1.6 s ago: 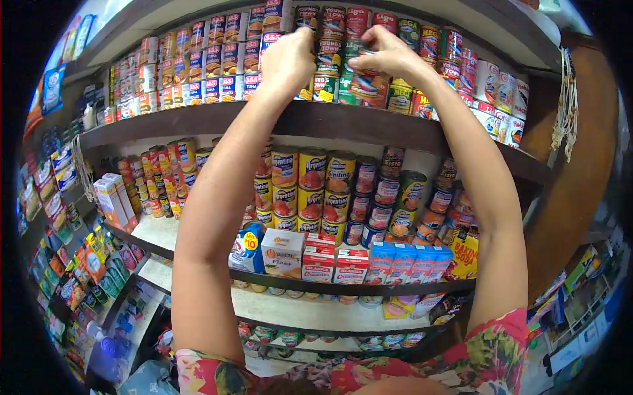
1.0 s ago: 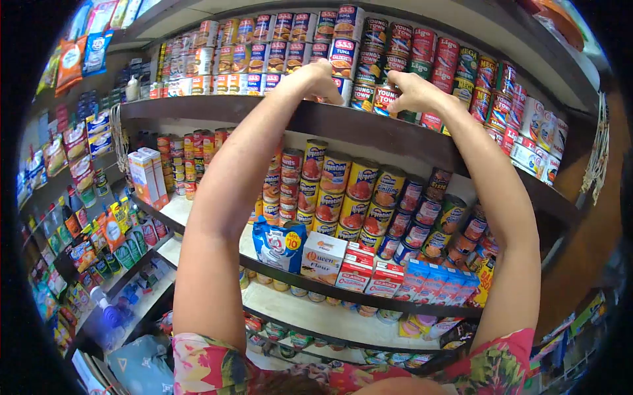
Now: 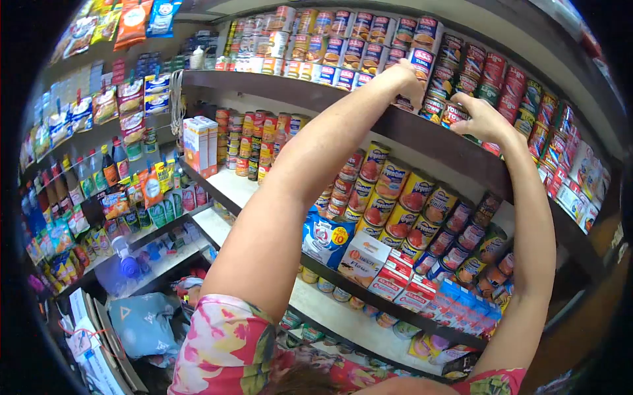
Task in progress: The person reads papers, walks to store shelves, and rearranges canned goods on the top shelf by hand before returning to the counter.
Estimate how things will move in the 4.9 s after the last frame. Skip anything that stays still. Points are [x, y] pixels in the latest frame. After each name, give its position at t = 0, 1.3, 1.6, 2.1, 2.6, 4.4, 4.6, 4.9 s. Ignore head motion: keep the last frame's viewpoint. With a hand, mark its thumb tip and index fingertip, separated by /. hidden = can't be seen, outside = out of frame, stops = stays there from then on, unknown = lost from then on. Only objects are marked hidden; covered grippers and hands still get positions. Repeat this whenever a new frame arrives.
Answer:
left hand: [417, 109]/[396, 72] [447, 93]/[461, 56] [452, 124]/[464, 84] [449, 117]/[449, 88] [413, 89]/[415, 74] unknown
right hand: [456, 127]/[454, 101] [566, 209]/[581, 192] [565, 215]/[577, 200] [575, 219]/[583, 210] [527, 152]/[530, 133] unknown

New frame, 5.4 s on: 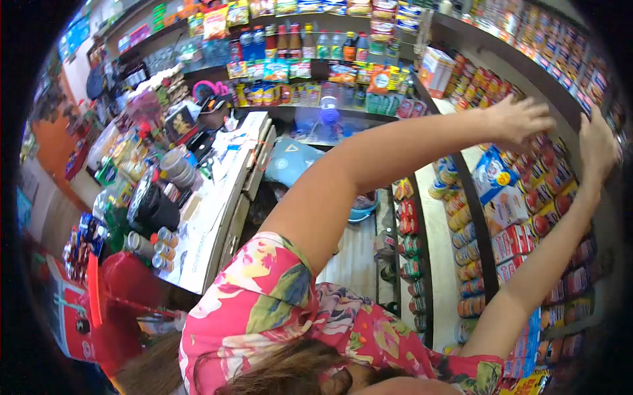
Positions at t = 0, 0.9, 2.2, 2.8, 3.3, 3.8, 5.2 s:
left hand: [529, 155]/[551, 125] [238, 229]/[243, 213] [214, 244]/[209, 232] [188, 257]/[183, 248] [194, 241]/[189, 233] [198, 224]/[194, 217] [182, 235]/[182, 237]
right hand: [587, 114]/[595, 110] [584, 120]/[597, 113] [254, 217]/[249, 210] [215, 222]/[209, 219] [214, 211]/[207, 212] [222, 199]/[216, 200] [207, 207]/[207, 210]

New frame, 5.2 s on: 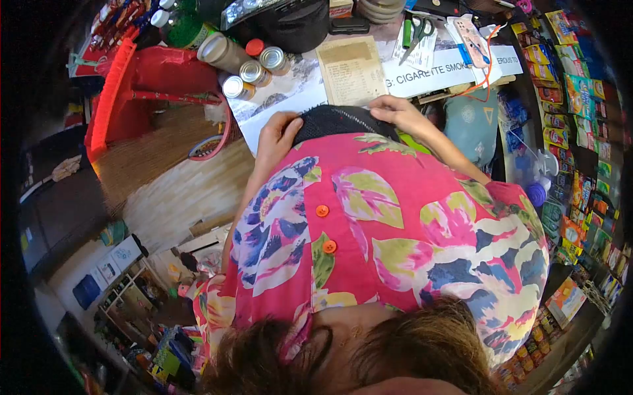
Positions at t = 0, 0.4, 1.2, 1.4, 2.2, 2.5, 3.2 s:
left hand: [301, 124]/[298, 119] [329, 131]/[327, 101] [341, 125]/[346, 112] [343, 123]/[347, 110] [330, 97]/[317, 83] [322, 106]/[305, 89] [299, 122]/[297, 106]
right hand: [373, 114]/[369, 110] [398, 150]/[392, 135] [386, 133]/[384, 129] [383, 122]/[387, 119] [326, 93]/[323, 89] [324, 98]/[320, 91] [311, 139]/[309, 143]

